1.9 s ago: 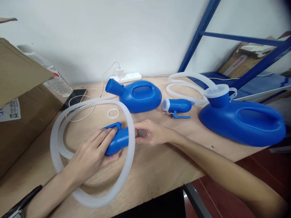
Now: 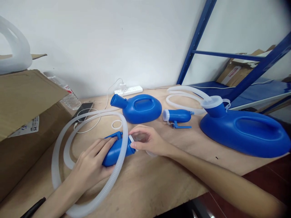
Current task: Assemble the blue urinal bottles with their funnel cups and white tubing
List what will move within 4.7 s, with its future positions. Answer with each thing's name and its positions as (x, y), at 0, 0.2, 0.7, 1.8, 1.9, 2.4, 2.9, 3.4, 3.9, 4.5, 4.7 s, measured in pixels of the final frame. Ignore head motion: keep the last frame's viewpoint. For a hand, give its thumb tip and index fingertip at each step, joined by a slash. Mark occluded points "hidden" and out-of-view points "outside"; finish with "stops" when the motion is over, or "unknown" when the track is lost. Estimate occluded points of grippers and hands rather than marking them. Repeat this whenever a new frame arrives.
blue funnel cup with handle: (116, 150) (117, 150) (116, 150) (115, 149) (110, 146) (107, 143) (110, 143) (113, 149) (126, 143) stops
white corrugated tubing: (82, 210) (81, 211) (79, 213) (80, 212) (82, 209) (89, 209) (91, 205) (90, 212) (90, 209) (91, 213) (91, 213)
white plastic ring: (132, 140) (133, 140) (137, 143) (136, 137) (139, 134) (132, 144) (144, 134) (144, 134) hidden hidden hidden
left hand: (119, 157)/(117, 138) (118, 157)/(117, 138) (116, 157)/(117, 139) (117, 154)/(113, 137) (114, 153)/(109, 135) (108, 146)/(105, 131) (113, 151)/(105, 133) (119, 157)/(109, 133) (114, 158)/(110, 140) (110, 151)/(112, 152) (110, 149)/(110, 151)
right hand: (128, 149)/(127, 137) (130, 147)/(127, 137) (133, 150)/(128, 137) (132, 133)/(130, 129) (134, 129)/(132, 128) (131, 150)/(125, 138) (141, 140)/(136, 131) (117, 166)/(108, 139) (128, 151)/(121, 133) stops

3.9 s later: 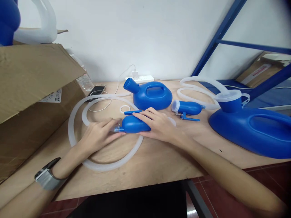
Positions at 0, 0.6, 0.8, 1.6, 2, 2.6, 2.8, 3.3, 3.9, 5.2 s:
blue funnel cup with handle: (135, 124) (136, 123) (136, 124) (138, 125) (139, 126) (139, 123) (140, 123) (141, 123) (142, 123) (139, 125)
left hand: (124, 133)/(121, 120) (122, 126)/(123, 129) (122, 125)/(121, 128) (118, 126)/(119, 129) (118, 134)/(121, 133) (117, 124)/(117, 128) (119, 125)/(119, 128) (122, 131)/(124, 127) (119, 132)/(125, 127) (123, 134)/(115, 132)
right hand: (136, 131)/(131, 114) (137, 132)/(132, 115) (137, 131)/(132, 115) (137, 134)/(133, 115) (140, 136)/(134, 116) (140, 133)/(134, 114) stops

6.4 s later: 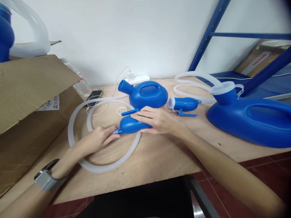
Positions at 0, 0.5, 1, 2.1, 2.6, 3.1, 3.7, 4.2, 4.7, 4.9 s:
blue funnel cup with handle: (134, 124) (133, 124) (132, 126) (152, 97) (143, 112) (142, 115) (160, 126) (162, 136) (154, 124) (142, 116)
white corrugated tubing: (99, 169) (99, 168) (99, 168) (99, 169) (106, 164) stops
white plastic ring: (122, 110) (122, 110) (122, 110) (122, 110) (122, 110) (126, 110) (134, 109) (147, 115) (135, 112) (122, 111)
left hand: (120, 134)/(115, 136) (120, 133)/(115, 140) (121, 135)/(109, 145) (121, 136)/(121, 127) (121, 123)/(124, 112) (126, 112)/(127, 111) (133, 111)/(133, 104) (147, 122)/(152, 110) (149, 120)/(144, 107) (138, 112)/(129, 101)
right hand: (138, 131)/(130, 117) (144, 121)/(131, 121) (142, 125)/(129, 130) (156, 97)/(150, 94) (146, 117)/(144, 107) (147, 123)/(146, 104) (163, 113)/(146, 105) (157, 119)/(139, 109) (157, 103)/(138, 107) (160, 103)/(142, 103)

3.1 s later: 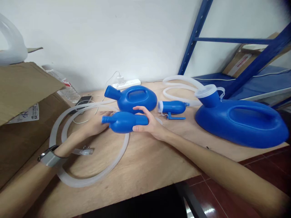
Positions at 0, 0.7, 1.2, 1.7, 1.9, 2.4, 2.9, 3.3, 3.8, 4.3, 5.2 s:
blue funnel cup with handle: (127, 122) (143, 133) (145, 144) (136, 132) (125, 123) (126, 121) (129, 130) (128, 133) (120, 150) (123, 152) (125, 148)
white plastic ring: (112, 116) (117, 116) (129, 123) (115, 120) (103, 119) (104, 120) (104, 127) (104, 128) (107, 130) (110, 130) (117, 124)
left hand: (114, 119)/(116, 116) (115, 119)/(118, 110) (127, 131)/(135, 117) (130, 129)/(128, 114) (120, 120)/(112, 108) (125, 123)/(116, 105) (128, 136)/(113, 104) (122, 138)/(110, 107) (111, 126)/(119, 118) (118, 125)/(122, 115) (120, 132)/(119, 122)
right hand: (130, 131)/(132, 109) (143, 121)/(131, 111) (137, 128)/(124, 116) (138, 110)/(122, 114) (141, 110)/(126, 110) (134, 129)/(131, 110) (130, 149)/(126, 118) (133, 163)/(125, 120) (130, 189)/(108, 131) (129, 188)/(114, 127) (124, 180)/(119, 116)

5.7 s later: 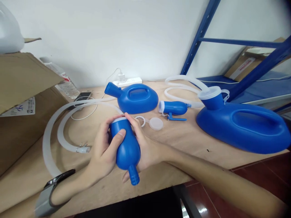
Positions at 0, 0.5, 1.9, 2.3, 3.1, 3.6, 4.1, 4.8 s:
blue funnel cup with handle: (125, 144) (131, 127) (139, 127) (132, 130) (94, 124) (101, 129) stops
white plastic ring: (140, 121) (140, 121) (140, 121) (140, 121) (140, 121) (134, 125) (134, 123) (132, 117)
white plastic ring: (119, 120) (126, 110) (132, 108) (136, 108) (102, 108) (112, 114) (111, 117) (113, 120)
left hand: (123, 128)/(121, 116) (135, 118)/(127, 108) (125, 107)/(128, 106) (122, 142)/(124, 117) (97, 128)/(96, 112) (103, 132)/(104, 117) (98, 130)/(102, 118) (104, 136)/(101, 118)
right hand: (127, 183)/(125, 110) (123, 154)/(131, 102) (133, 121)/(136, 101) (136, 112)/(133, 109) (145, 114)/(138, 112) (137, 130)/(135, 124) (135, 126)/(138, 124) (135, 121)/(136, 121)

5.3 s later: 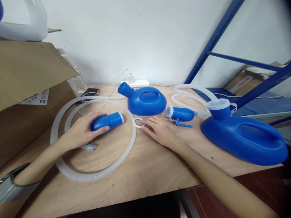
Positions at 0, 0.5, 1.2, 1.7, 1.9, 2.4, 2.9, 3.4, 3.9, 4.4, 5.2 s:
blue funnel cup with handle: (106, 122) (103, 121) (105, 122) (110, 123) (110, 123) (109, 122) (104, 121) (103, 119) (111, 126) (114, 131) (117, 144)
white plastic ring: (121, 117) (119, 118) (121, 120) (126, 120) (125, 121) (125, 121) (119, 119) (119, 116) (132, 120) (135, 125) (140, 134)
translucent cap with strap: (162, 127) (162, 127) (153, 125) (154, 127) (154, 127) (153, 123) (148, 112) (153, 107) (137, 119) (139, 125) (142, 134)
left hand: (110, 126)/(108, 116) (106, 124)/(104, 113) (105, 123)/(106, 114) (109, 129)/(108, 113) (108, 128)/(107, 112) (110, 129)/(110, 115) (104, 127)/(106, 115) (103, 125)/(105, 111) (112, 134)/(111, 117) (108, 136)/(116, 133) (117, 146)/(118, 154)
right hand: (142, 127)/(140, 124) (152, 134)/(145, 120) (147, 129)/(140, 124) (148, 130)/(144, 126) (146, 132)/(143, 125) (144, 127)/(142, 115) (140, 112)/(137, 100) (144, 108)/(145, 97) (130, 109)/(126, 101) (127, 111)/(122, 105) (118, 141)/(124, 111)

